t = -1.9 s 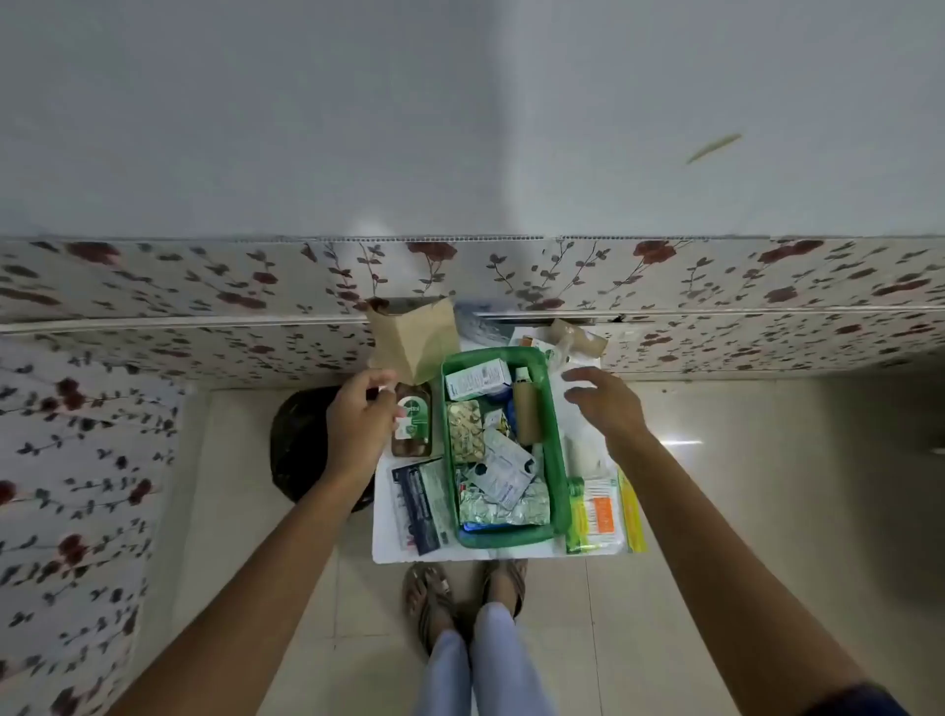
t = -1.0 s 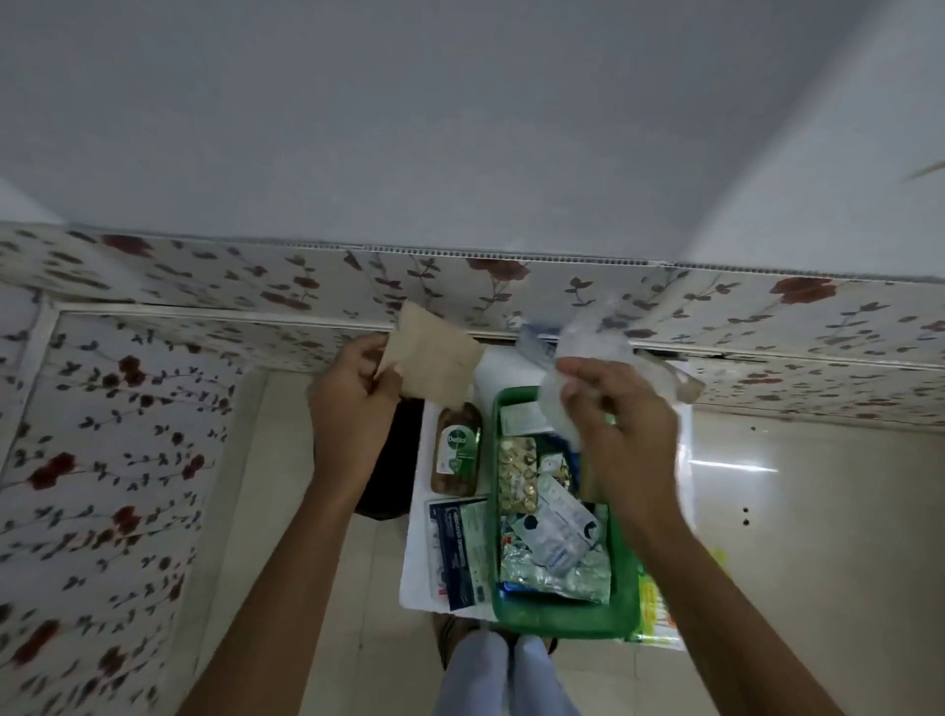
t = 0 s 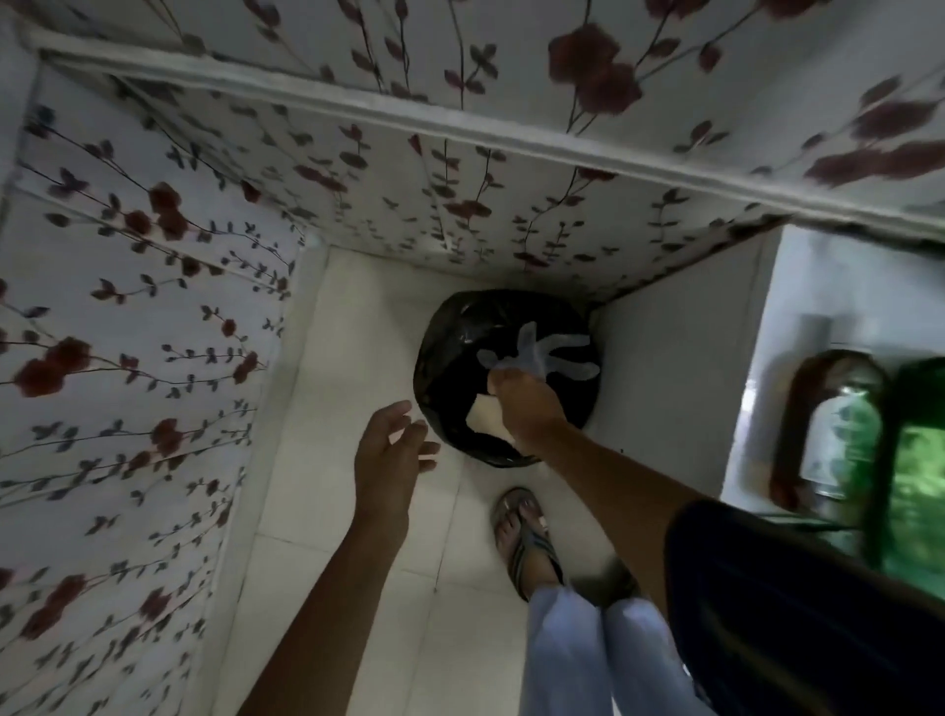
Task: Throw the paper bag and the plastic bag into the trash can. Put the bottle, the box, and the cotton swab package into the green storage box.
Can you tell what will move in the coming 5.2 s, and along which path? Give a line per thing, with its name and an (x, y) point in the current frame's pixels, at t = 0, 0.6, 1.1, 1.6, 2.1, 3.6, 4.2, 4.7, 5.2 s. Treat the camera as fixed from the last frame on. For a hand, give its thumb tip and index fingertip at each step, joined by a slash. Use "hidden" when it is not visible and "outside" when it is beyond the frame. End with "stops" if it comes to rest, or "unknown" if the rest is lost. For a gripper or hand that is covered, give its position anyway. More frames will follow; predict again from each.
clear plastic bag: (537, 356) (513, 381) (513, 381) hidden hidden hidden hidden hidden hidden
large brown Dettol bottle: (830, 431) (830, 431) (830, 431) (858, 425) outside outside stops
blue and white flat box: (780, 589) (780, 589) (780, 589) (780, 589) (780, 589) (779, 601) outside outside outside
left hand: (420, 424)/(417, 402) (464, 437)/(479, 416) (792, 505)/(785, 469) (852, 433)/(797, 417) outside (822, 625)/(733, 524) outside outside outside
right hand: (511, 399)/(498, 377) (590, 446)/(554, 423) outside outside outside outside outside outside outside

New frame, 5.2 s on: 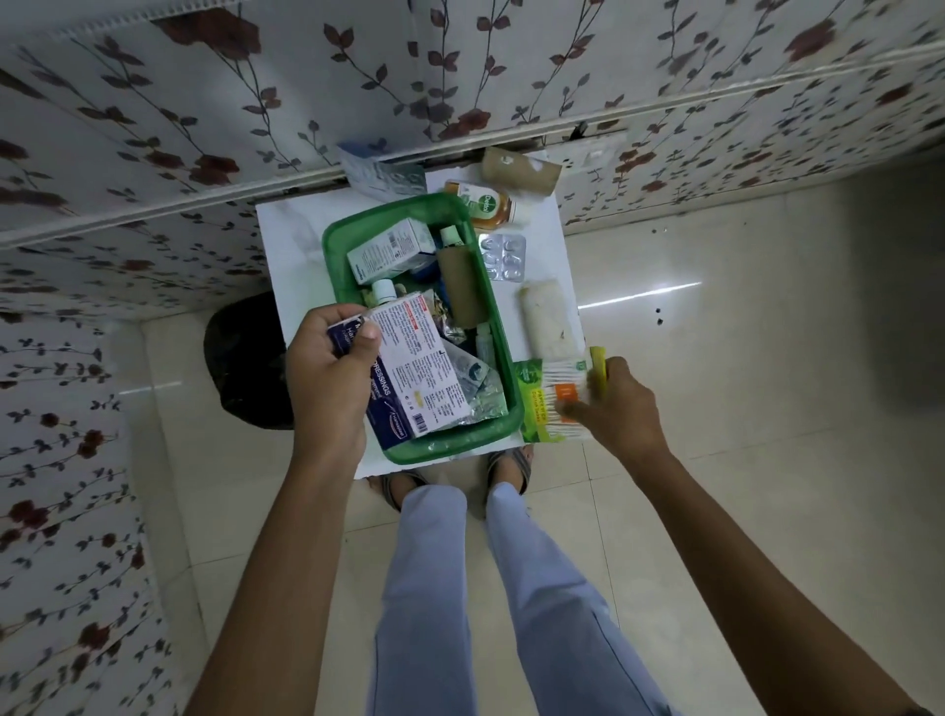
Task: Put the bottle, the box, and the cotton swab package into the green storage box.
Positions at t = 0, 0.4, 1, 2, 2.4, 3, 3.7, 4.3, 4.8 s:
blue and white flat box: (403, 369) (455, 361) (454, 389) hidden hidden hidden hidden hidden hidden
cotton swab package: (558, 397) (599, 325) (453, 311) (438, 380) stops
white gauze roll: (546, 319) (546, 319) hidden (540, 316) (402, 281) (394, 298) (375, 301) stops
small amber Dettol bottle: (481, 205) (481, 205) (481, 205) (481, 205) (481, 205) (475, 203) (438, 239) (411, 256) (391, 268)
large silver blister pack: (381, 171) (381, 171) (381, 171) (381, 171) (381, 171) (381, 171) (372, 150) (388, 292) (406, 317)
left hand: (372, 322)/(368, 312) (430, 326)/(430, 302) (400, 338)/(409, 325) (349, 298)/(358, 273) (380, 271)/(357, 233) (356, 262)/(361, 223) (338, 150)/(335, 152) (373, 288)/(361, 284) (394, 322)/(367, 331)
right hand: (557, 404)/(591, 385) (606, 328)/(642, 296) (484, 300)/(468, 224) (532, 328)/(563, 302) (410, 272)/(412, 244) (489, 228)/(503, 187) (434, 260)/(456, 222) (527, 238)/(510, 232) (500, 293)/(507, 247)

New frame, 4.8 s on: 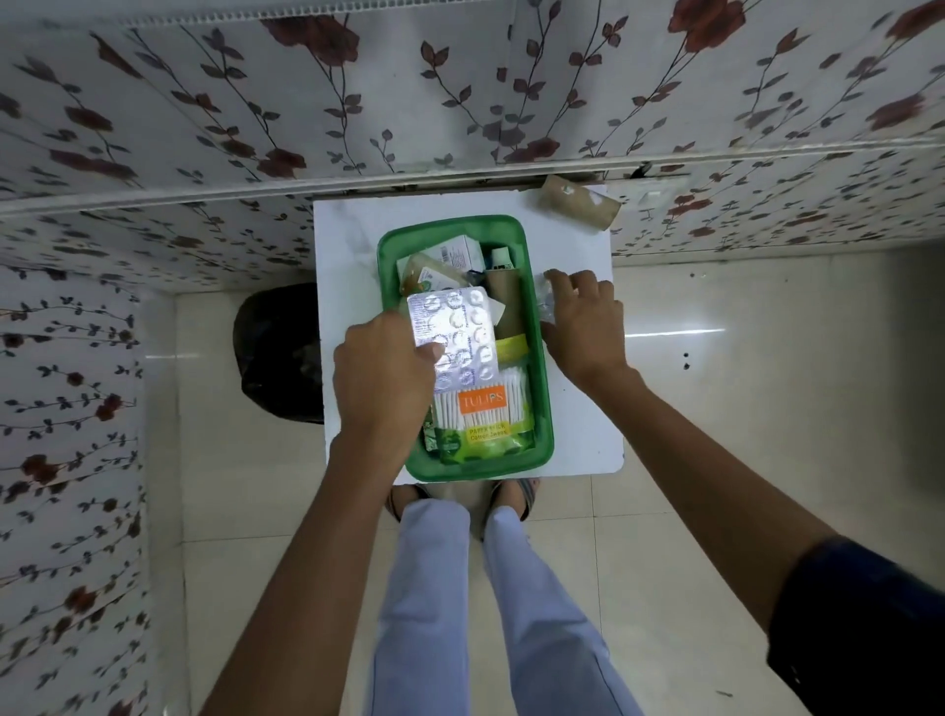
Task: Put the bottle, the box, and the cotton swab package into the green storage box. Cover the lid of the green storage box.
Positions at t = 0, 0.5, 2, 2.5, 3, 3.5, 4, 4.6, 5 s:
large silver blister pack: (455, 337) (438, 394) (438, 394) (438, 394) (438, 394) (438, 394) (438, 394) hidden hidden
small silver blister pack: (546, 300) (574, 266) hidden (425, 357) (425, 357) (425, 357) hidden hidden hidden
tan bandage roll: (580, 202) (580, 202) (390, 281) (356, 307) (356, 307) (356, 307) (356, 307) hidden hidden
green storage box: (465, 348) (465, 348) (465, 348) (467, 348) (429, 349) (455, 345) stops
green lid with yellow label: hidden hidden hidden hidden (513, 299) (559, 273) (494, 315) (461, 341) (462, 340)
left hand: (436, 337)/(407, 342) (442, 381)/(423, 314) (393, 332)/(403, 310) (393, 335)/(395, 326) (353, 348)/(354, 331) (378, 346)/(384, 330) (397, 336)/(382, 299) (418, 338)/(398, 298) (425, 345)/(413, 317)
right hand: (541, 320)/(555, 275) (598, 240)/(596, 222) (409, 287)/(415, 270) (525, 256)/(515, 247) (527, 353)/(533, 329) (563, 284)/(584, 234) (465, 336)/(503, 283) (463, 387)/(507, 293) (476, 384)/(511, 297)

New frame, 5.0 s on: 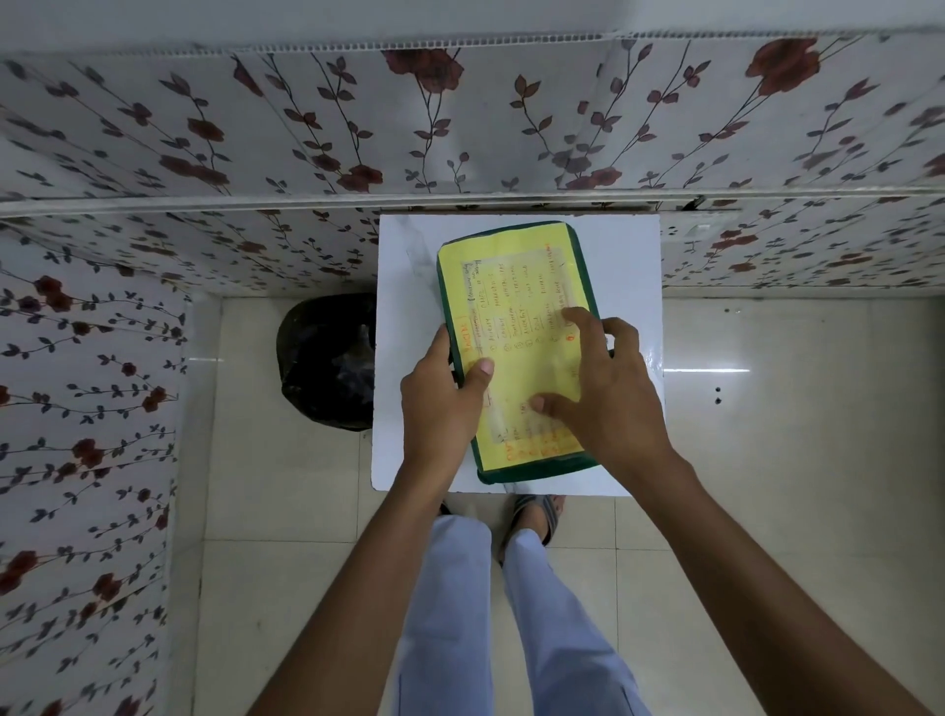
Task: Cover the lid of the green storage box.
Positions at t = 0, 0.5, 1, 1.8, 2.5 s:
left hand: (487, 352)/(475, 326) (471, 301)/(469, 297) (491, 304)/(483, 297) (510, 424)/(471, 336) (507, 420)/(476, 335)
right hand: (531, 394)/(570, 312) (564, 247)/(588, 237) (561, 275)/(580, 265) (577, 424)/(592, 370) (579, 425)/(588, 376)

